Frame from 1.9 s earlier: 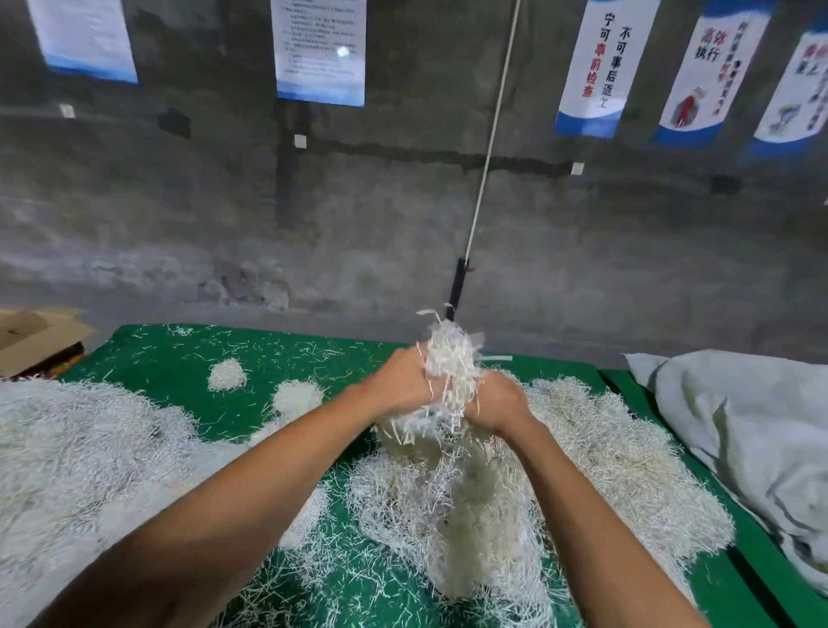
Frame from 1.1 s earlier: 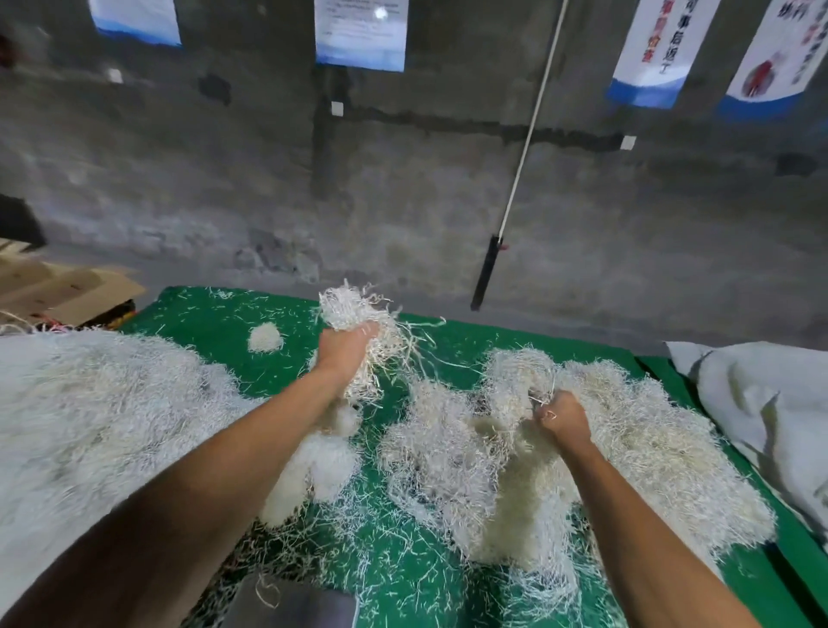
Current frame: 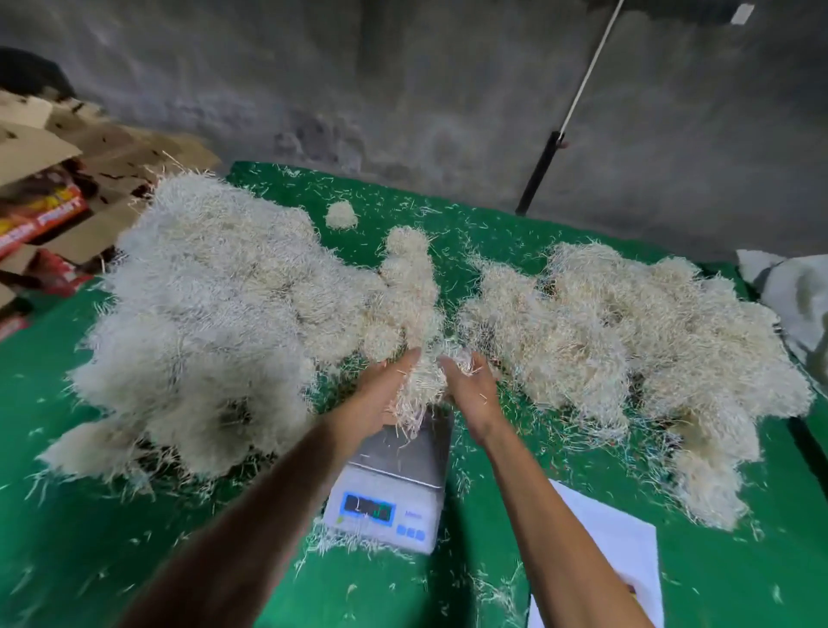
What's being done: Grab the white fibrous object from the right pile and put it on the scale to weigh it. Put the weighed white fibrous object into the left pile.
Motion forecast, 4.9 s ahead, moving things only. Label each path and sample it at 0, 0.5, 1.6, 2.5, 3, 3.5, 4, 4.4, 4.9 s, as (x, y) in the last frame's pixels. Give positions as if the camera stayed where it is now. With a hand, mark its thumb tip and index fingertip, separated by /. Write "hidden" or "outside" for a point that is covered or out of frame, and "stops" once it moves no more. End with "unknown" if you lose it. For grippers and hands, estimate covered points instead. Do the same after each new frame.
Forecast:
white shredded fiber bunch: (424, 382) (407, 419) (407, 422) (407, 422) (403, 385) (380, 350) (350, 331) (362, 312) (366, 237)
left hand: (426, 351)/(405, 363) (372, 398)/(370, 395) (296, 533)/(313, 475) (343, 426)/(346, 414) (391, 377)/(407, 390) (382, 332)/(401, 331) (337, 331)/(357, 335) (349, 278)/(374, 285) (344, 289)/(358, 288)
right hand: (438, 360)/(462, 355) (413, 424)/(443, 414) (454, 547)/(474, 514) (466, 393)/(478, 395) (409, 349)/(420, 353) (374, 305)/(379, 294) (329, 320)/(318, 302) (345, 302)/(347, 285) (364, 201)/(384, 201)

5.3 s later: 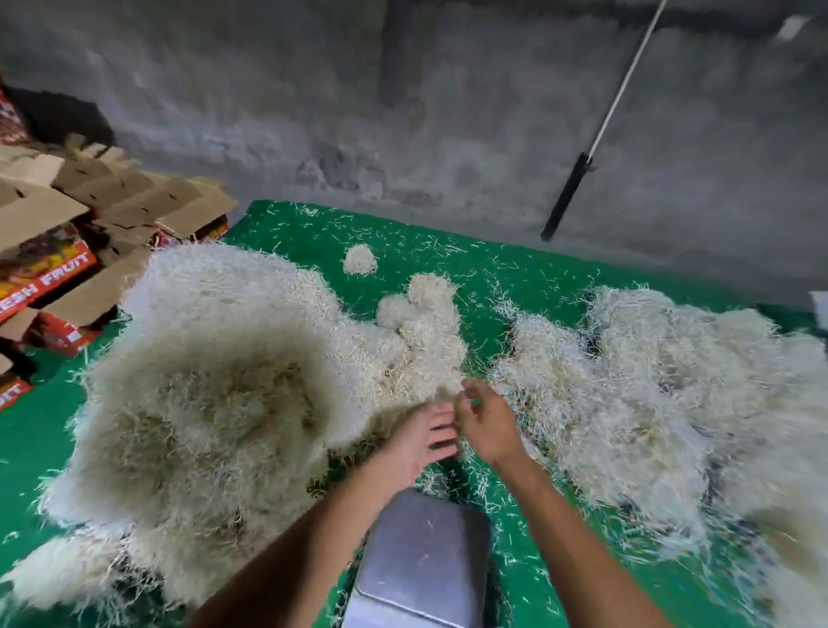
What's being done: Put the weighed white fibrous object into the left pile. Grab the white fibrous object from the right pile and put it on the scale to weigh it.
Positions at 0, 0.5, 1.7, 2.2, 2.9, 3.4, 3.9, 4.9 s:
white shredded fiber bunch: hidden hidden (694, 262) (718, 238) (659, 278) (637, 276) (580, 195) (614, 251)
left hand: (445, 406)/(458, 412) (546, 423)/(551, 425) (790, 223)/(776, 204) outside (738, 242)/(720, 262) (640, 267)/(636, 254) (595, 213)/(564, 209) (596, 250)/(600, 252)
right hand: (457, 392)/(462, 383) (581, 448)/(593, 421) (632, 366)/(691, 353) (675, 367)/(720, 338) (682, 359)/(709, 337) (746, 351)/(767, 330) (731, 376)/(720, 408) (645, 347)/(678, 304)

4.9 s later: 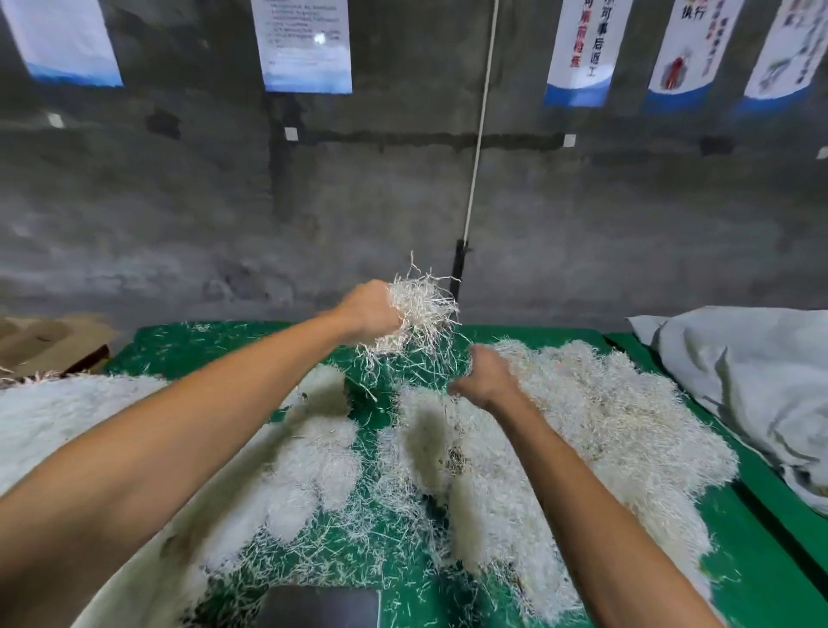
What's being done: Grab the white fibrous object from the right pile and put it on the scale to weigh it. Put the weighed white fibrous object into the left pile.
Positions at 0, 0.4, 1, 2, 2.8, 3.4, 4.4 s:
white shredded fiber bunch: (417, 317) (388, 390) (318, 566) (330, 611) (330, 611) (324, 607) (265, 511)
left hand: (381, 321)/(382, 321) (349, 398)/(355, 379) (285, 556)/(295, 540) outside outside (296, 583)/(301, 567) (289, 539)/(300, 540)
right hand: (449, 387)/(470, 348) (413, 397)/(433, 380) (301, 595)/(321, 539) outside outside (320, 610)/(357, 595) (201, 511)/(213, 470)

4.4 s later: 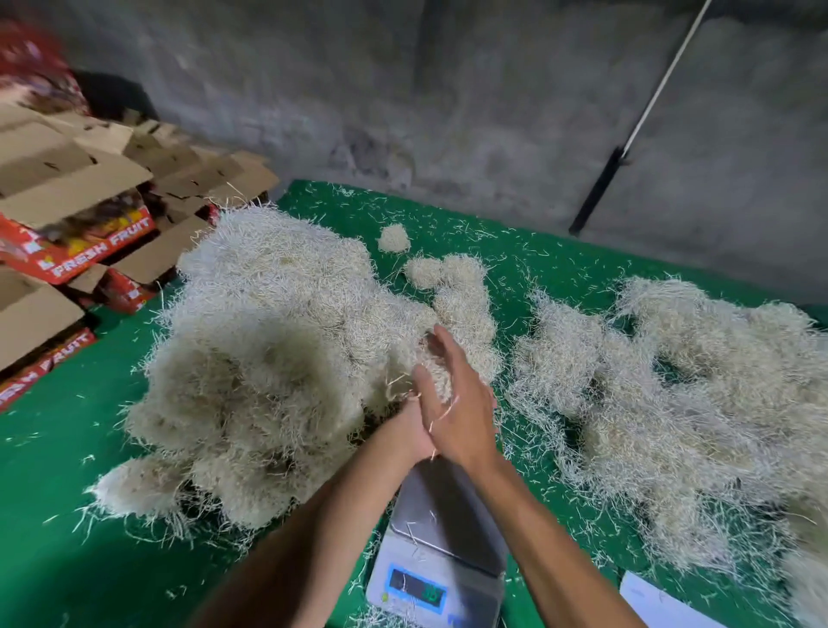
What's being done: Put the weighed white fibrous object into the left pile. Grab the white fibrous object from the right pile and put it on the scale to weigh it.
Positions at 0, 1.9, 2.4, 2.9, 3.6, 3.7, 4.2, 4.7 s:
white shredded fiber bunch: hidden (560, 343) (560, 370) (557, 324) (548, 376) (548, 374) (503, 349) (534, 348)
left hand: (478, 414)/(486, 418) (530, 373)/(542, 387) unknown
right hand: (420, 366)/(427, 332) (535, 383)/(539, 381) (592, 369)/(575, 382) (627, 312)/(593, 335) (649, 320)/(644, 334) (650, 318)/(649, 333) (756, 315)/(757, 329) (612, 320)/(598, 322)

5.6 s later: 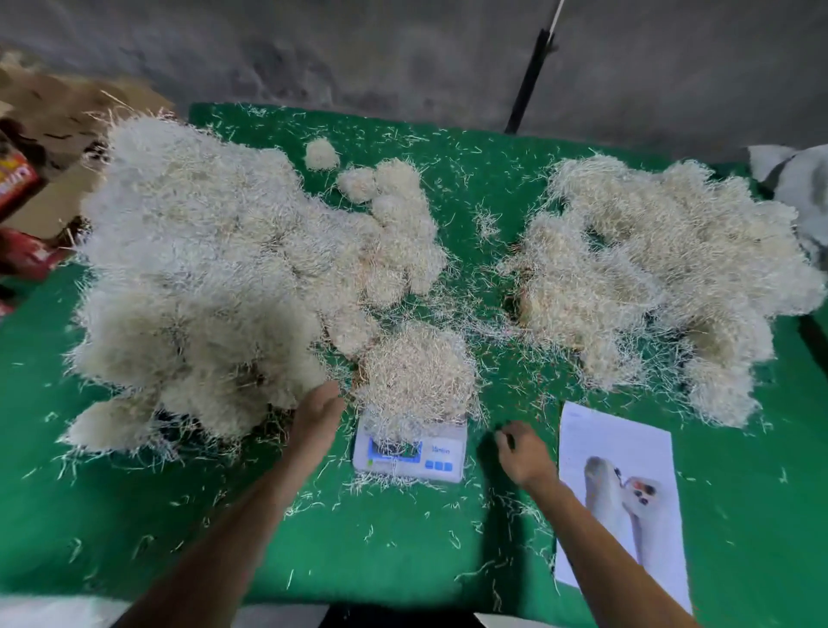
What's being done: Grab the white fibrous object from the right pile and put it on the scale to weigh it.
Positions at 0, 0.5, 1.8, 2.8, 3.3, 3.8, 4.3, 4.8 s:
white shredded fiber bunch: (417, 378) (417, 378) (417, 378) (402, 367) (425, 366) (412, 369) stops
left hand: (342, 401)/(347, 397) (333, 476)/(330, 438) (347, 405)/(353, 390) (373, 366)/(366, 388) (310, 332)/(308, 331) (292, 344)/(274, 329) (365, 306)/(364, 291) (364, 348)/(363, 339)
right hand: (498, 430)/(503, 430) (482, 476)/(499, 448) (466, 378)/(467, 373) (403, 370)/(378, 343) (425, 349)/(423, 318) (372, 372)/(375, 336) (396, 285)/(398, 279) (512, 301)/(508, 319)

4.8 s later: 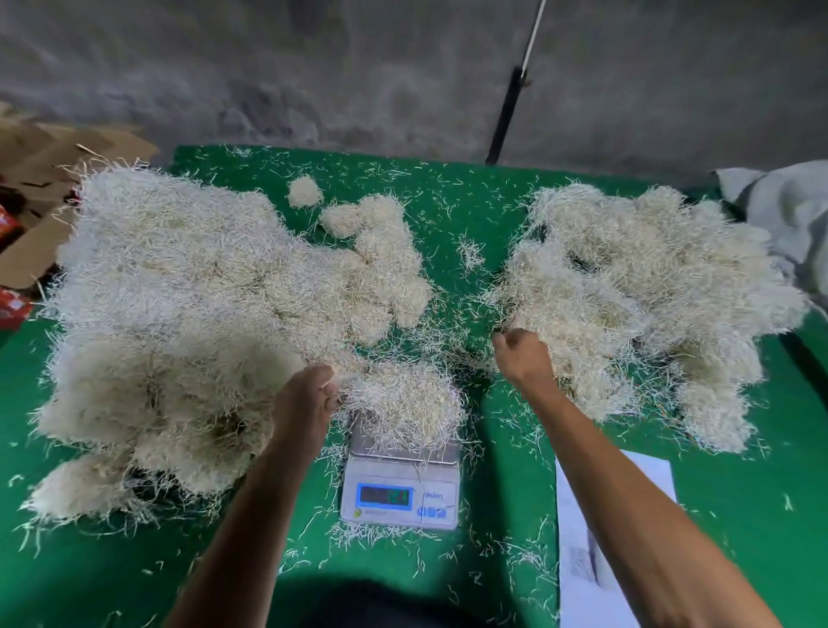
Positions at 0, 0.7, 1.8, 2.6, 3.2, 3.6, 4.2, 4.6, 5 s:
white shredded fiber bunch: (406, 407) (406, 407) (412, 410) (407, 406) (407, 406) (407, 406) (407, 406) (407, 406) (409, 378)
left hand: (348, 390)/(347, 380) (320, 397)/(326, 402) (258, 342)/(268, 344) (285, 300)/(268, 268) (352, 323)/(360, 318) (349, 347)/(347, 351) (351, 361)/(351, 365) (357, 370)/(355, 366) (400, 379)/(396, 377)
right hand: (498, 333)/(496, 352) (464, 367)/(464, 374) (404, 399)/(398, 377) (326, 290)/(331, 305) (383, 338)/(384, 338) (520, 289)/(520, 288) (466, 344)/(464, 349) (448, 358)/(451, 368) (402, 350)/(413, 360)

